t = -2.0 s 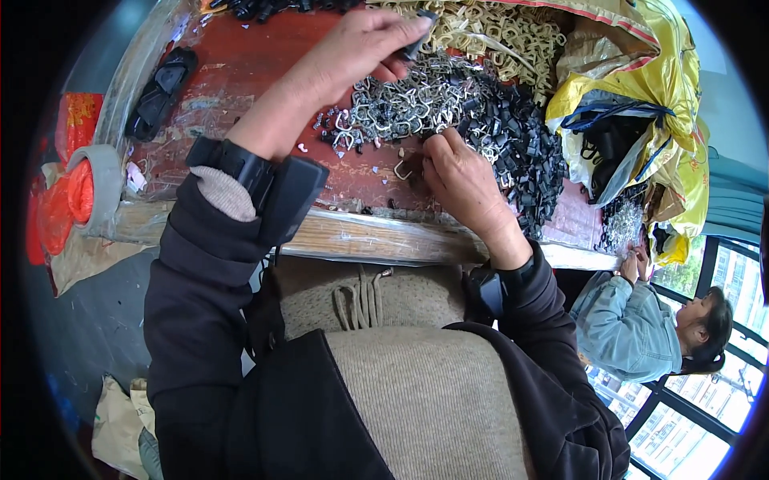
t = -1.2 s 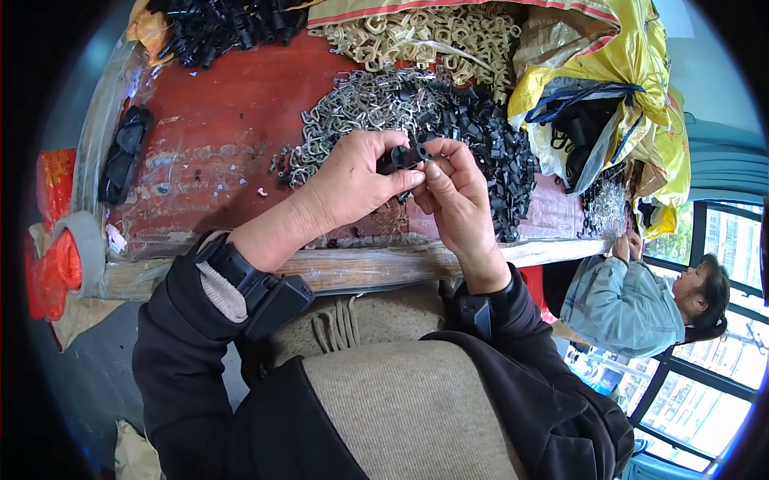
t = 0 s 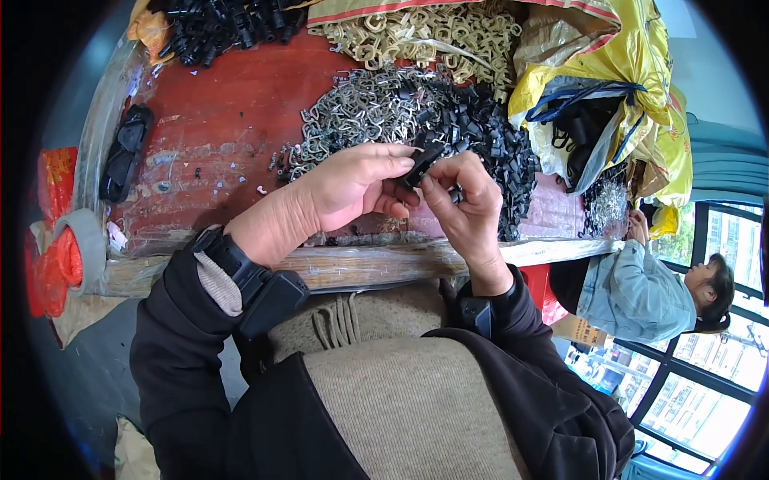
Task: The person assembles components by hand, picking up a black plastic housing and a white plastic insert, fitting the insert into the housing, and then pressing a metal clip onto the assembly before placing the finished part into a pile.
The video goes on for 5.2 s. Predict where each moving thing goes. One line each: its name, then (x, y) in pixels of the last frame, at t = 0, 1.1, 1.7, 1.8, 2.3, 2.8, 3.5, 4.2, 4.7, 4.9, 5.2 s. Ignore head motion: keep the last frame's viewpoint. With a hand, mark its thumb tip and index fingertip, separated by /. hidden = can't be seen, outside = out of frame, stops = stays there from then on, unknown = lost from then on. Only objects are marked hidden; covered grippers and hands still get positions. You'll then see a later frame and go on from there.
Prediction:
black plastic housing: (421, 166) (421, 172) (402, 115) (400, 114) (411, 129) (415, 142) (416, 138) (412, 139) (419, 148) stops
metal wire clip: hidden hidden hidden (413, 132) (422, 147) (421, 161) (426, 156) (434, 154) (419, 167) (413, 169) hidden
left hand: (410, 159)/(430, 163) (411, 172)/(421, 174) (385, 116)/(400, 118) (383, 119)/(400, 117) (391, 131)/(408, 131) (394, 141)/(411, 140) (397, 145)/(411, 134) (391, 143)/(404, 136) (395, 153)/(409, 151) stops
right hand: (427, 180)/(433, 176) (423, 189)/(428, 174) (413, 144)/(416, 135) (422, 140)/(426, 134) (433, 149)/(427, 145) (429, 161)/(425, 152) (433, 158)/(430, 156) (444, 156)/(440, 161) (427, 167)/(435, 165) (423, 170)/(430, 166) (420, 171)/(428, 168)

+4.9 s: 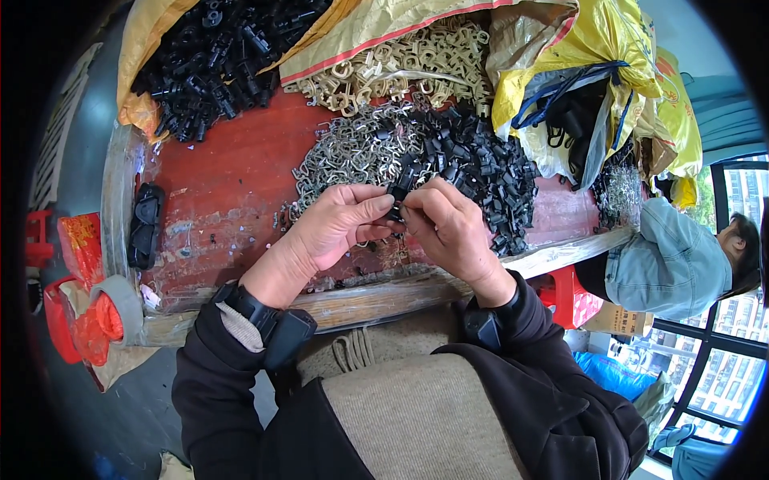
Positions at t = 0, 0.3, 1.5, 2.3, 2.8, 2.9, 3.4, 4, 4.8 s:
black plastic housing: (402, 187) (403, 186) (405, 180) (407, 190) (396, 198) (396, 203) (394, 204) (402, 205) (406, 193)
cream plastic insert: hidden hidden (468, 145) (415, 195) (406, 191) (404, 192) (405, 184) (411, 192) (402, 205)
right hand: (410, 207)/(414, 203) (408, 207)/(415, 203) (473, 132)/(471, 138) (425, 178)/(419, 178) (413, 182)/(409, 183) (412, 181)/(407, 181) (411, 169)/(406, 165) (415, 185)/(412, 178) (458, 151)/(463, 144)

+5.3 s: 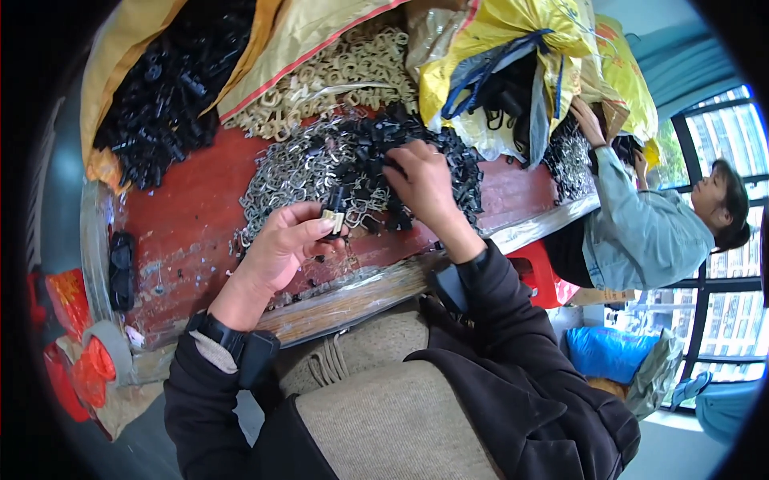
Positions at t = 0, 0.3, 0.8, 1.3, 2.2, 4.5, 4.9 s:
black plastic housing: (335, 211) (327, 212) (316, 203) (405, 198) (407, 201) (430, 205) (432, 220)
cream plastic insert: (333, 221) (326, 222) (315, 212) (404, 206) (404, 201) (414, 207) (417, 218)
small black plastic cap: hidden hidden hidden (452, 194) (415, 196) hidden hidden
left hand: (326, 222)/(337, 218) (322, 223)/(332, 216) (313, 212)/(323, 205) (397, 204)/(401, 203) (400, 199)/(407, 198) (406, 193)/(411, 191) (417, 211)/(418, 209)
right hand: (398, 162)/(398, 153) (396, 162)/(396, 154) (424, 172)/(425, 161) (456, 195)/(455, 180) (414, 203)/(418, 186) (459, 213)/(455, 195) (442, 241)/(449, 207)

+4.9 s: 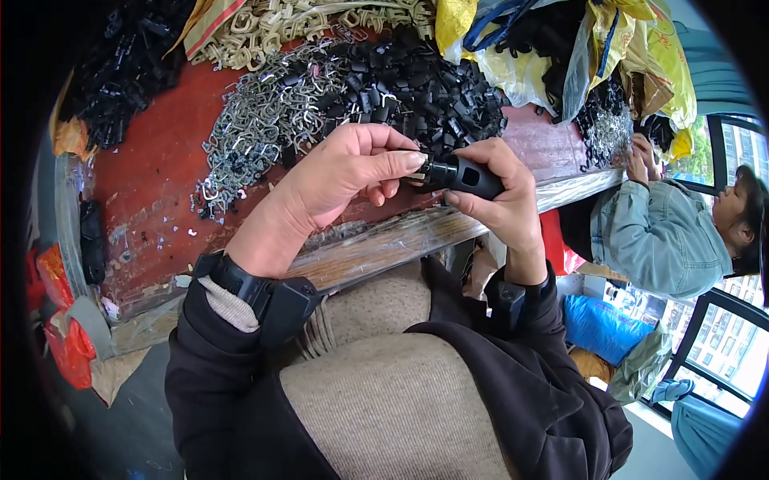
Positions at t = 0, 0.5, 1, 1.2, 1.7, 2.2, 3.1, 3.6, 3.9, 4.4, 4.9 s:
black plastic housing: (437, 173) (416, 185) (406, 166) (402, 159) hidden hidden hidden hidden hidden hidden hidden
black cylindrical outer shell: (476, 179) (448, 192) (430, 187) (429, 179) (439, 186) (431, 183) (538, 246) hidden hidden hidden hidden
left hand: (418, 160)/(421, 157) (419, 184)/(419, 173) (417, 180)/(419, 163) (426, 180)/(422, 141) (426, 184)/(414, 116) (418, 184)/(403, 125) (415, 169)/(413, 119) (231, 166)/(227, 138) (274, 219)/(277, 201) (232, 234)/(232, 220) (227, 243)/(221, 240)
right hand: (448, 199)/(461, 157) (431, 210)/(441, 169) (414, 202)/(429, 167) (413, 199)/(431, 155) (494, 215)/(415, 131) (480, 180)/(415, 129) (579, 231)/(524, 221) (489, 271)/(478, 247) (448, 291)/(436, 264) (465, 256)/(446, 235) (462, 237)/(441, 215)

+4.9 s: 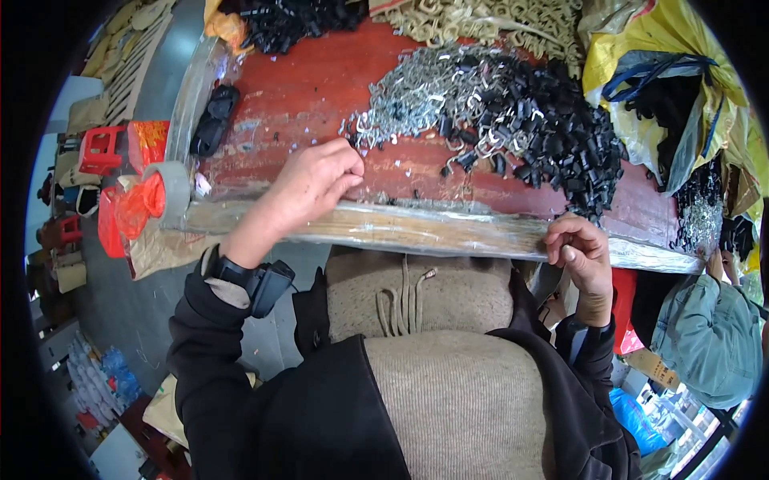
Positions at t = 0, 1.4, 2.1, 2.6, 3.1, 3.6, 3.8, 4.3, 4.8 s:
black plastic housing: hidden hidden (325, 91) (336, 93) (490, 172) (483, 165) (488, 158) (489, 155) (489, 164)
left hand: (358, 177)/(355, 172) (441, 111)/(439, 107) (325, 78)/(316, 66) (323, 95)/(313, 94) (483, 156)/(485, 157) (484, 167)/(497, 158) (489, 154)/(503, 149) (480, 138)/(495, 150) (482, 148)/(489, 159)
right hand: (568, 252)/(553, 230) (492, 192)/(491, 198) (488, 190)/(488, 193) (490, 187)/(489, 191) (511, 183)/(511, 185) (508, 173)/(511, 173) (514, 171)/(519, 171) (499, 174)/(504, 171) (497, 181)/(497, 171)

